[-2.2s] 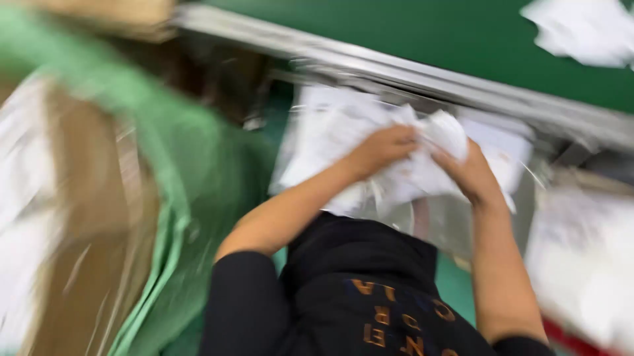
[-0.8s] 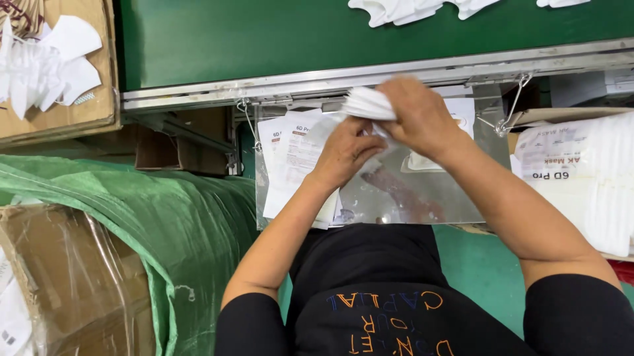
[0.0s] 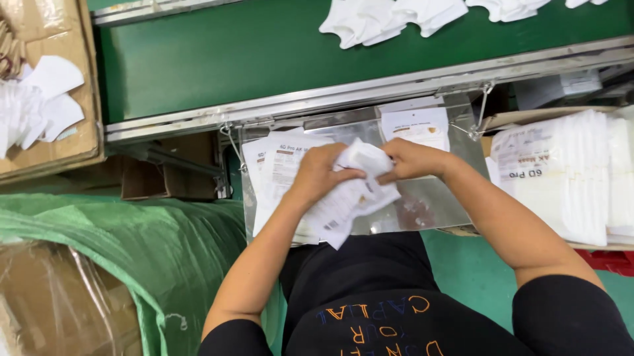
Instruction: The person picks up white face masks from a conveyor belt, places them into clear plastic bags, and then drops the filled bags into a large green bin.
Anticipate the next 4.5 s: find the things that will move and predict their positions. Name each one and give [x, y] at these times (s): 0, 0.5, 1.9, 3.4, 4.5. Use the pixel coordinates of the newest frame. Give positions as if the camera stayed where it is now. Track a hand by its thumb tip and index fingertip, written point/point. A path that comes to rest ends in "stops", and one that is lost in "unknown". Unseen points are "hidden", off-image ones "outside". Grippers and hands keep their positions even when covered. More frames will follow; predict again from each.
printed plastic mask bag: [342, 206] [361, 201] [391, 150] [388, 162] [388, 162]
stack of white face masks: hidden hidden [510, 1] [359, 39] [357, 43]
left hand: [360, 175]/[351, 154] [376, 173]/[363, 154] [362, 129]/[358, 110] [360, 70]/[350, 26] [354, 73]/[350, 17]
right hand: [383, 179]/[373, 166] [389, 178]/[376, 172] [498, 23]/outside [349, 69]/outside [347, 68]/[356, 23]

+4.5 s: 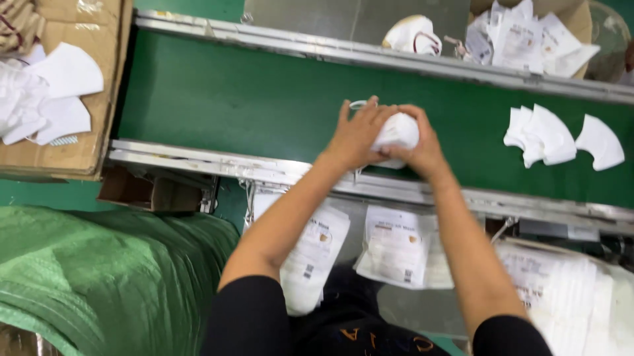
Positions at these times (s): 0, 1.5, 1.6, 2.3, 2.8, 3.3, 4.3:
stack of white face masks: [396, 133] [404, 235] [401, 290] [380, 225] [378, 250] [367, 270] hidden
printed plastic mask bag: [315, 252] [364, 286] [328, 295] [348, 260] [353, 294] [353, 304] [359, 303]
left hand: [384, 157]/[397, 109] [361, 278]/[357, 266] [360, 268]/[359, 258] [384, 277]/[388, 271] [362, 275]/[352, 239] [368, 291]/[357, 266] [368, 276]/[364, 267]
right hand: [381, 156]/[401, 115] [396, 256]/[401, 231] [409, 288]/[411, 260] [394, 239]/[397, 216] [388, 277]/[383, 245] [375, 293]/[367, 277] [362, 286]/[363, 271]

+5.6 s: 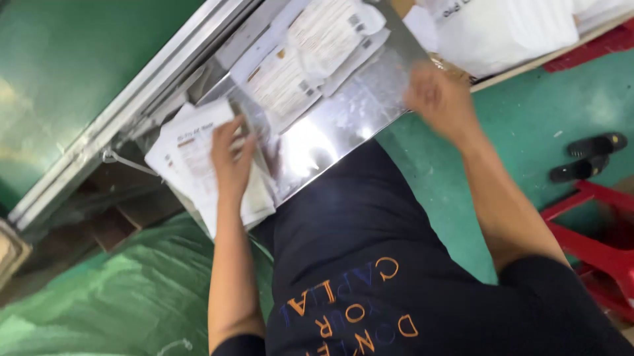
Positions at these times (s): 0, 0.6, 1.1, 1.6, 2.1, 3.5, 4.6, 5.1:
left hand: [255, 136]/[243, 118] [188, 77]/[175, 71] [202, 88]/[201, 84] [207, 91]/[204, 90] [205, 64]/[200, 62] [167, 7]/[144, 14] [254, 13]/outside outside
right hand: [405, 101]/[416, 81] [409, 204]/[402, 208] unknown

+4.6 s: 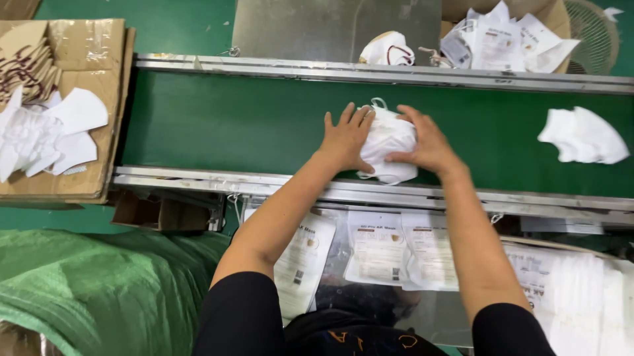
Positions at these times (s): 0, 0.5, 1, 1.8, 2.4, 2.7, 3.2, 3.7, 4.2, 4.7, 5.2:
stack of white face masks: [388, 144] [378, 145] [409, 123] [394, 147] [378, 167] [369, 191] [385, 205] [363, 230] [399, 236] [360, 201] [371, 236]
printed plastic mask bag: [305, 259] [305, 259] [305, 259] [305, 259] [305, 259] [305, 268] [336, 253] [348, 287] [332, 261] [343, 231] [349, 279]
left hand: [372, 171]/[380, 114] [378, 151]/[373, 104] [320, 123]/[312, 111] [386, 174]/[388, 117] [326, 185]/[310, 160] [306, 232]/[304, 226] [323, 247]/[330, 240] [348, 271]/[347, 262] [355, 263]/[359, 252] [363, 249]/[359, 243] [369, 261]/[362, 224]
right hand: [386, 162]/[398, 110] [379, 136]/[385, 121] [397, 112]/[407, 107] [376, 169]/[393, 126] [383, 168]/[383, 150] [384, 181]/[385, 168] [383, 211]/[390, 189] [365, 241]/[370, 209] [401, 244]/[389, 214] [368, 220]/[370, 192] [391, 264]/[371, 222]

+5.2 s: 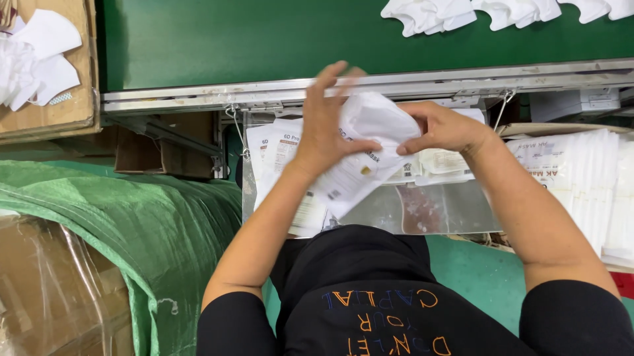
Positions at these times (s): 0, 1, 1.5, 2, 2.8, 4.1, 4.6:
printed plastic mask bag: [359, 170] [372, 184] [367, 168] [394, 154] [401, 149] stops
stack of white face masks: [428, 14] [428, 14] [428, 14] [428, 14] [373, 10] [384, 18] [399, 25]
left hand: [378, 143]/[369, 104] [379, 166]/[373, 153] [361, 145]/[357, 141] [371, 129]/[359, 119] outside/[322, 27] [341, 25]/[347, 37] [363, 54]/[357, 47]
right hand: [400, 154]/[379, 116] [388, 172]/[379, 161] [361, 158]/[366, 147] [490, 75]/[505, 70] [395, 30]/[405, 12] [456, 39]/[454, 32] [519, 36]/[536, 7]

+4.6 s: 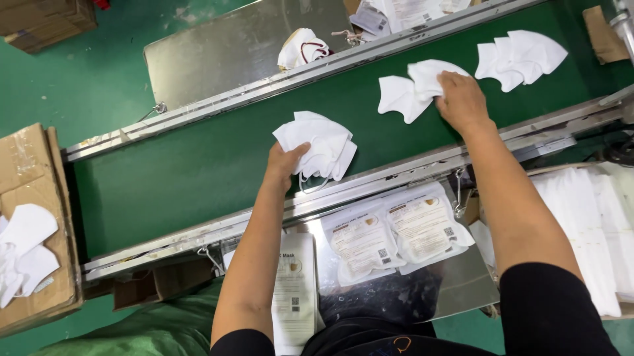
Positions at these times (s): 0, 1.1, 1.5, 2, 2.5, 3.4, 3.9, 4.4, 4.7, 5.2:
stack of white face masks: [317, 145] [324, 146] [313, 148] [322, 119] [320, 111] [322, 153] [355, 165] [317, 220] [319, 211] [321, 256]
printed plastic mask bag: [293, 289] [293, 289] [293, 289] [293, 289] [293, 289] [293, 289] [284, 284] [296, 307] [314, 283] [270, 252]
left hand: [307, 145]/[302, 137] [332, 167]/[317, 123] [318, 159]/[304, 125] [274, 140]/[240, 108] [245, 157]/[238, 150] [314, 164]/[294, 135] [283, 238]/[280, 234] [307, 262]/[305, 250] [310, 264]/[300, 260] [314, 252]/[311, 245]
right hand: [441, 94]/[446, 70] [321, 175]/[316, 104] [303, 168]/[302, 120] [316, 113]/[316, 104] [326, 97]/[330, 91] [333, 156]/[329, 130] [361, 155]/[365, 131] [325, 232]/[323, 197] [321, 229]/[316, 199] [351, 238]/[335, 230]

